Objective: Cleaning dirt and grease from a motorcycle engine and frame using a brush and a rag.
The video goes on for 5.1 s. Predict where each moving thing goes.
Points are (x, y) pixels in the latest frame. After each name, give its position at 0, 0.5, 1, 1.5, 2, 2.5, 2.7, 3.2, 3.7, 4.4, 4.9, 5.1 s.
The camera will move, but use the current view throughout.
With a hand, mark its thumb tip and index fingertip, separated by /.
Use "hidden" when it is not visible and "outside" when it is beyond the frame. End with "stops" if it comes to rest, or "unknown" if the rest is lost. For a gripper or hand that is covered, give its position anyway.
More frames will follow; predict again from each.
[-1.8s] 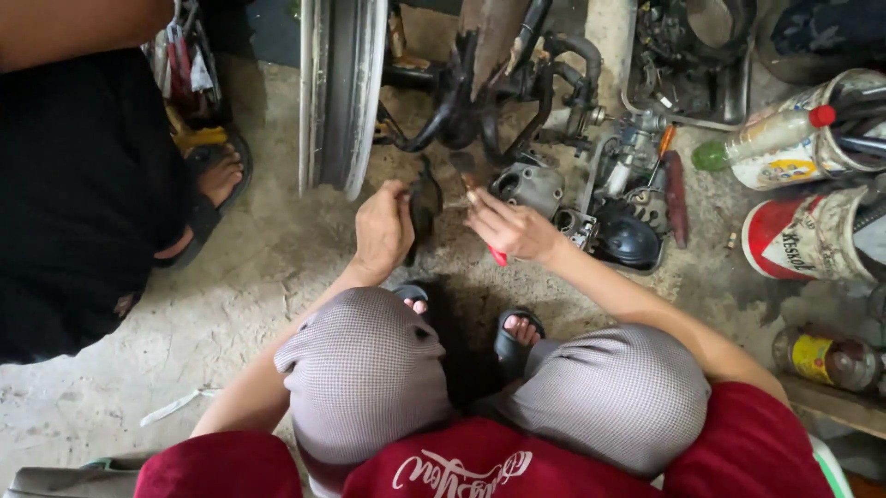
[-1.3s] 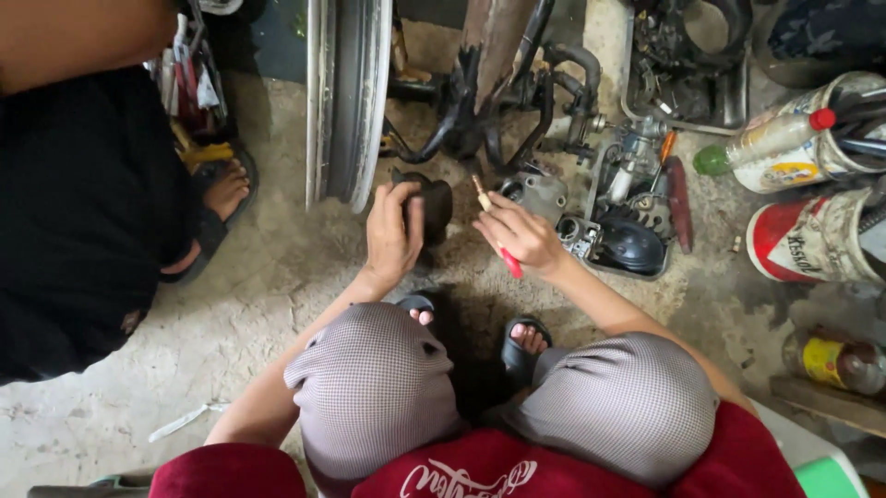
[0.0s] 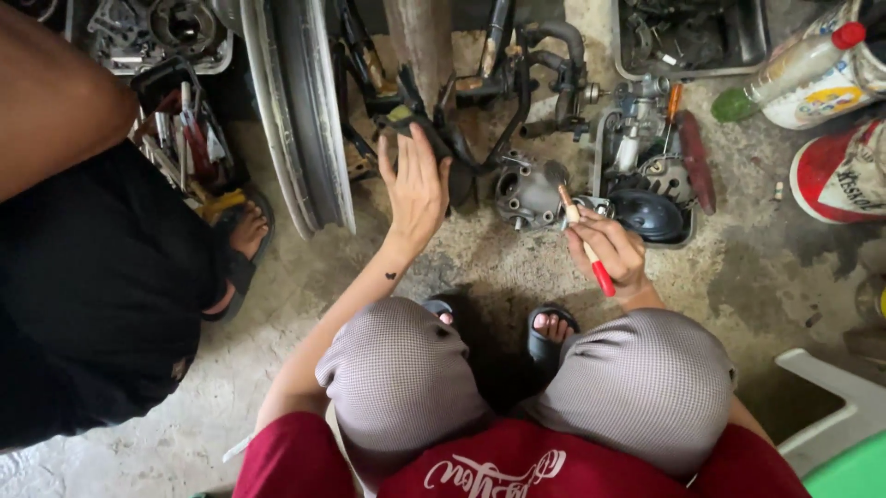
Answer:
paintbrush with red-tipped wooden handle: (580, 228) (581, 230) (621, 160) (697, 55) (699, 71) (574, 193) (573, 200) (570, 203) (570, 206) (384, 118) (374, 127) (383, 100)
dark grey greasy rag: (426, 145) (424, 173) (494, 195) (564, 122) (530, 147) (404, 196) (437, 154) (442, 168) (444, 180) (483, 284) (437, 240) (429, 233)
left hand: (447, 159)/(419, 126) (418, 169)/(402, 138) (488, 204)/(495, 134) (543, 175)/(537, 139) (474, 138)/(481, 107) (405, 130)/(383, 145) (415, 102)/(407, 92) (426, 153)/(416, 127) (406, 141)/(402, 115) (466, 299)/(468, 253) (419, 233)/(421, 223) (400, 219)/(408, 224)
right hand: (571, 230)/(572, 228) (572, 228)/(573, 229) (586, 155)/(561, 121) (621, 72)/(596, 54) (650, 92)/(634, 82) (558, 226)/(541, 182) (561, 235)/(543, 190) (562, 234)/(542, 193) (566, 223)/(553, 221) (348, 116)/(364, 154) (356, 114)/(371, 158) (367, 94)/(390, 137)

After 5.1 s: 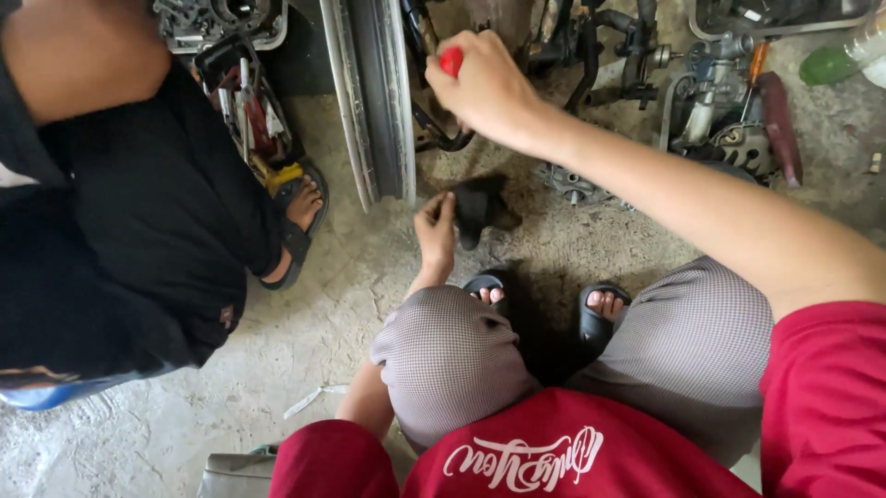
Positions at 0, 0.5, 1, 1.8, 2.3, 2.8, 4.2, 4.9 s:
paintbrush with red-tipped wooden handle: (448, 69) (445, 121) (447, 91) (433, 99) (434, 116) (470, 105) (451, 155) (512, 72)
dark grey greasy rag: (479, 209) (452, 170) (461, 168) (470, 175) (467, 178) (470, 171) (465, 179) (475, 183)
left hand: (450, 194)/(458, 199) (434, 167)/(421, 166) (442, 165)/(433, 157) (453, 171)/(444, 164) (449, 169)/(439, 158) (449, 169)/(438, 156) (456, 162)/(450, 157) (453, 172)/(459, 161)
right hand: (432, 64)/(454, 107) (432, 112)/(447, 148) (432, 70)/(433, 112) (422, 101)/(419, 82) (428, 127)/(435, 134) (456, 80)/(464, 109) (433, 157)/(439, 176) (504, 33)/(509, 79)

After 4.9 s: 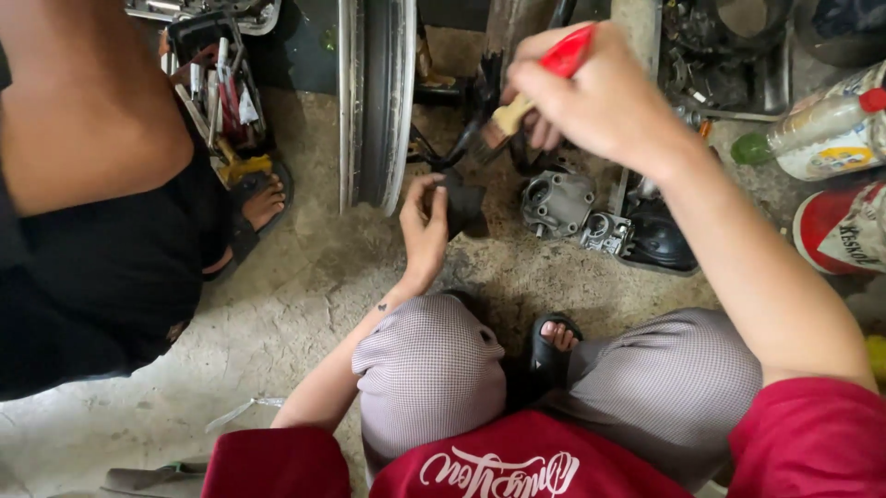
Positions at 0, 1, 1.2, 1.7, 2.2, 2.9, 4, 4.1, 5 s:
paintbrush with red-tipped wooden handle: (523, 102) (434, 133) (456, 127) (454, 135) (492, 145) (512, 205) (776, 285) (715, 281) (536, 206)
dark grey greasy rag: (458, 202) (466, 211) (469, 219) (469, 215) (466, 214) (464, 221) (540, 41) (529, 93) (446, 129)
left hand: (439, 188)/(445, 179) (454, 213)/(459, 203) (448, 212)/(454, 203) (447, 212)/(454, 204) (440, 212)/(447, 204) (444, 211)/(452, 204) outside (511, 18)/outside (380, 60)/(395, 49)
right hand: (522, 66)/(518, 108) (423, 119)/(418, 140) (441, 123)/(449, 157) (447, 114)/(451, 153) (468, 130)/(469, 143) (506, 219)/(510, 213) (867, 280)/(785, 275) (754, 262)/(707, 261) (536, 216)/(540, 216)

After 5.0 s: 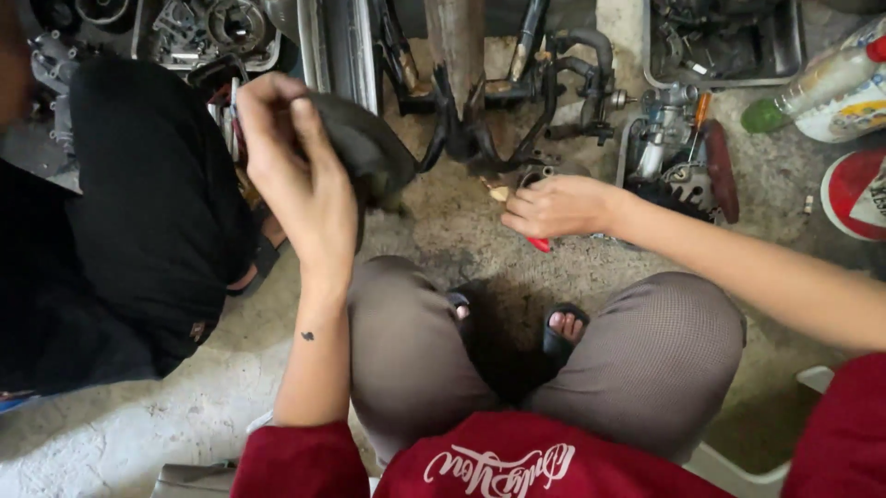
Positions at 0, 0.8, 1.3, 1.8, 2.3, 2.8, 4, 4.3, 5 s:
paintbrush with red-tipped wooden handle: (509, 205) (492, 203) (502, 205) (527, 166) (499, 171) (484, 141) (464, 105) (469, 77) (426, 21)
dark grey greasy rag: (360, 149) (399, 168) (405, 177) (424, 192) (500, 271) (498, 279) (496, 281) (503, 265) (499, 268)
left hand: (289, 101)/(301, 91) (336, 141)/(346, 133) (342, 148)/(353, 142) (368, 166)/(377, 157) (490, 238)/(494, 229) (481, 263)/(500, 248) (477, 262)/(498, 245) (482, 257)/(503, 240) (458, 272)/(497, 252)
right hand: (510, 215)/(515, 215) (500, 222)/(496, 218) (509, 223)/(508, 221) (523, 175)/(525, 172) (508, 183)/(507, 185) (489, 150)/(515, 150) (460, 129)/(468, 131) (460, 88)/(470, 97) (436, 42)/(407, 40)

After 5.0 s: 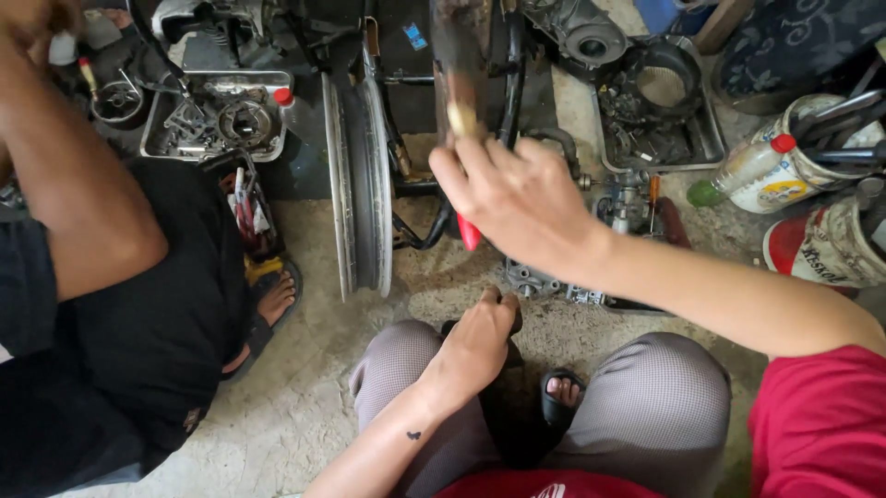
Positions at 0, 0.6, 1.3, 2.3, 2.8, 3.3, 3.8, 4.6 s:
paintbrush with red-tipped wooden handle: (464, 138) (415, 78) (427, 194) (529, 120) (548, 109) (570, 96) (599, 79) (498, 8)
dark grey greasy rag: (511, 335) (456, 335) (445, 336) (446, 330) (516, 324) (506, 319) (509, 325) (504, 333)
left hand: (473, 341)/(507, 320) (478, 347)/(514, 318) (479, 352)/(509, 312) (466, 353)/(502, 317) (475, 341)/(508, 322) (483, 319)/(499, 306) (474, 323)/(504, 306) (474, 325)/(501, 311)
right hand: (470, 153)/(448, 152) (392, 67)/(406, 65) (436, 203)/(427, 194) (527, 109)/(530, 108) unknown

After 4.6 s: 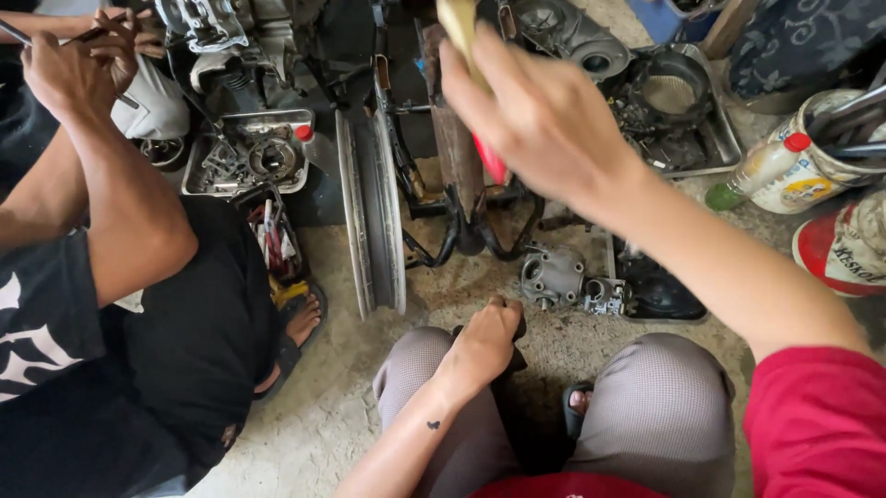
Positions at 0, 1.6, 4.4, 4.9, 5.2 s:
paintbrush with red-tipped wooden handle: (468, 55) (488, 116) hidden (762, 35) (669, 139)
dark grey greasy rag: (515, 346) (514, 358) (574, 310) (417, 78) (405, 8)
left hand: (485, 338)/(512, 324) (487, 348)/(516, 322) (595, 275)/(596, 267) outside unknown
right hand: (471, 73)/(455, 59) (483, 122)/(489, 141) unknown

